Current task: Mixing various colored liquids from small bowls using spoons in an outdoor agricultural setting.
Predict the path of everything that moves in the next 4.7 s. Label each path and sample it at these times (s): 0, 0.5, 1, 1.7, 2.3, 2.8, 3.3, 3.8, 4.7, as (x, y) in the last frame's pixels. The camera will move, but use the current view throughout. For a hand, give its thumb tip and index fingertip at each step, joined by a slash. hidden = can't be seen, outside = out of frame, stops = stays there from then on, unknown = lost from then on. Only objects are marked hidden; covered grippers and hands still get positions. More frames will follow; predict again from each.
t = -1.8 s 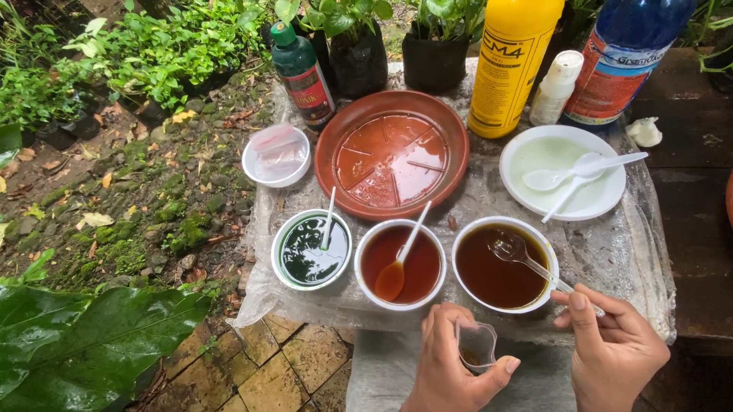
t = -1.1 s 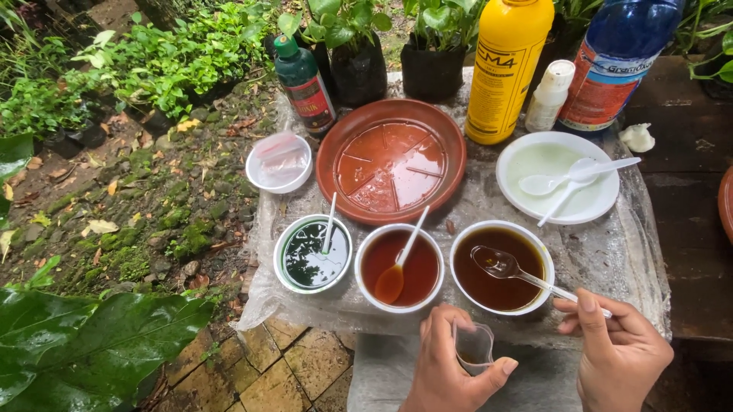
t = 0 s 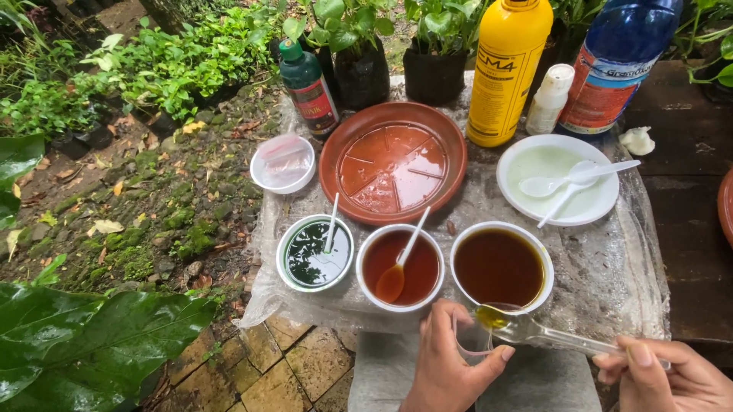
clear plastic spoon: (564, 339) (545, 353) (532, 362) (560, 292) (548, 273) (546, 272) (549, 277) (549, 316) (547, 350)
right hand: (630, 335)/(620, 336) (600, 361)/(589, 351) (568, 389)/(563, 369) (619, 304)/(618, 309) (585, 294)/(588, 289) (583, 289)/(587, 286) (596, 294)/(596, 290) (614, 326)/(606, 317) (599, 366)/(588, 352)

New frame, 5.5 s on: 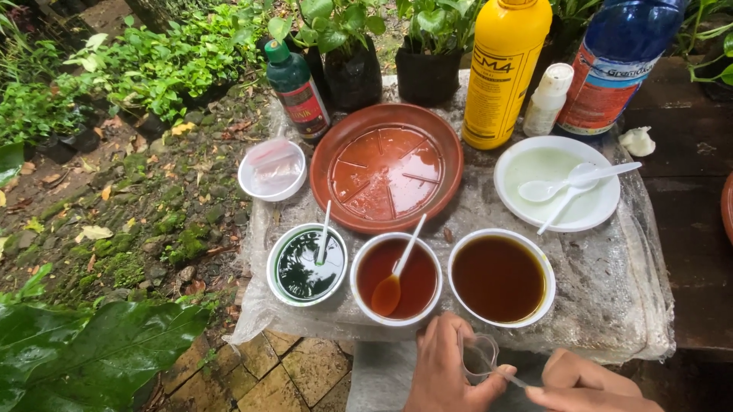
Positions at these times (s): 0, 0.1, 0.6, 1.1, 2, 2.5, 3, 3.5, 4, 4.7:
clear plastic spoon: (513, 380) (512, 382) (559, 344) (554, 286) (550, 282) (553, 303) (564, 351) (558, 361) (538, 369) (552, 280)
right hand: (531, 405)/(513, 385) (521, 401)/(507, 387) (644, 372)/(626, 361) (597, 308)/(598, 299) (594, 302)/(592, 294) (619, 314)/(607, 307) (648, 354)/(626, 350) (633, 364)/(611, 358) (582, 381)/(562, 370) (607, 289)/(597, 285)

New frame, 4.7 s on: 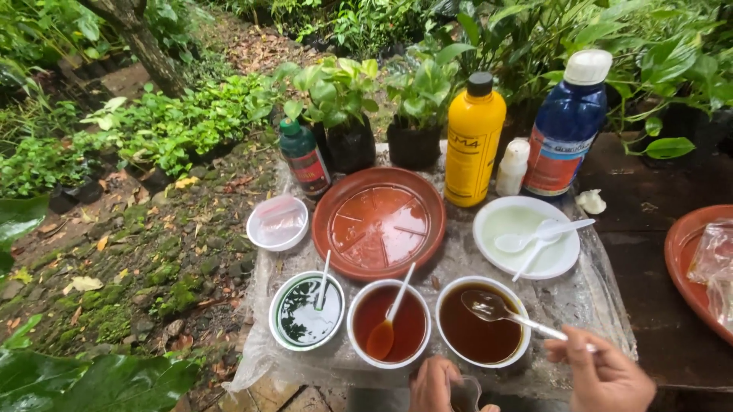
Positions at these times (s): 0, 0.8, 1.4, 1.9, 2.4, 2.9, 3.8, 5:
clear plastic spoon: (527, 323) (527, 324) (528, 329) (534, 331) (531, 326) (529, 335) (534, 347) (534, 344)
left hand: (500, 397)/(456, 391) (503, 400)/(455, 392) (460, 381)/(459, 389) (497, 400)/(454, 390) (496, 403)/(453, 388) stops
right hand: (573, 330)/(566, 326) (568, 325)/(560, 328) (574, 326)/(563, 328) (586, 329)/(574, 327) (574, 327)/(566, 323) (574, 330)/(563, 328) (593, 344)/(579, 343) (592, 339)/(575, 343)

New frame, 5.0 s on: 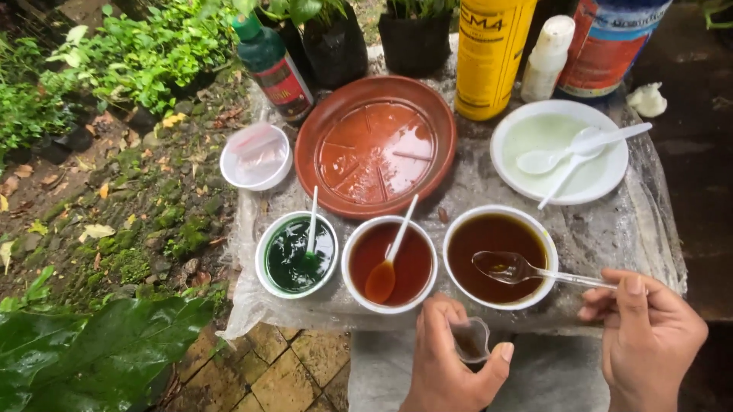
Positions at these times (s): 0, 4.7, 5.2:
clear plastic spoon: (555, 276) (536, 266) (518, 263)

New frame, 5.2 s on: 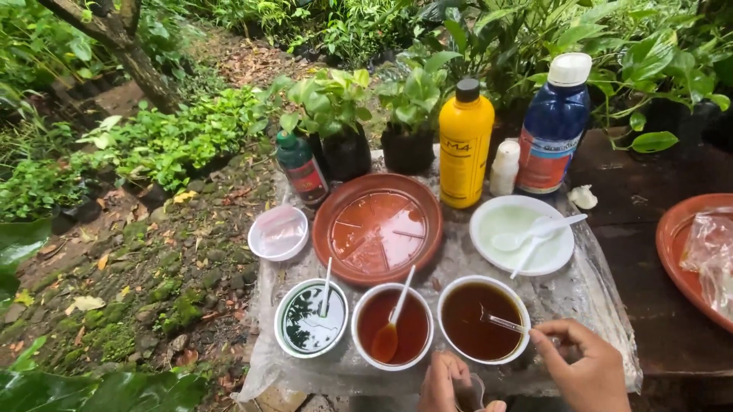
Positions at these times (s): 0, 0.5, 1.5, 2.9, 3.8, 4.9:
clear plastic spoon: (504, 324) (518, 319) (535, 328) (551, 367) outside (535, 321)
small clear measuring cup: (468, 393) (467, 392) (463, 394) (475, 399) (494, 404) (470, 394)
left hand: (509, 399)/(463, 387) (503, 402)/(457, 383) (498, 402)/(453, 380) (503, 407)/(462, 384) outside/(474, 393) (500, 406)/(455, 387)
right hand: (534, 336)/(535, 335) (557, 329)/(555, 320) (585, 335)/(582, 330) (641, 377)/(631, 367) outside (587, 328)/(582, 325)

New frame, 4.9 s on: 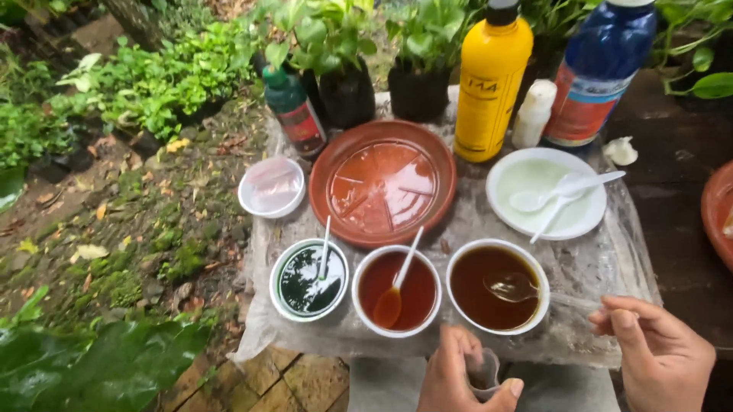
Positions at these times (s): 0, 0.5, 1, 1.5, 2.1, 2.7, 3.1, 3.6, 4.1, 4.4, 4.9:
clear plastic spoon: (561, 299) (547, 289) (543, 295) (553, 306) (569, 374) outside (571, 382) (549, 307) (536, 304) (538, 310) (529, 309)
small clear measuring cup: (482, 372) (488, 396) (479, 384) (477, 377) (489, 373) (499, 391) (484, 393) (469, 391) (456, 387) stops
left hand: (515, 387)/(466, 364) (542, 408)/(470, 378) (518, 394)/(481, 366) (512, 383)/(469, 363) (521, 382)/(472, 361) (532, 404)/(485, 379) (516, 396)/(476, 382) (504, 391)/(468, 389) (486, 385)/(455, 382) (492, 387)/(458, 382) (487, 385)/(450, 376)
right hand: (618, 306)/(611, 301) (600, 311)/(597, 302) (590, 314)/(586, 301) (621, 323)/(610, 311) (671, 392)/(655, 379) outside (669, 390)/(644, 374) (607, 331)/(597, 317) (584, 332)/(578, 317) (583, 340)/(577, 324) (582, 344)/(576, 325)

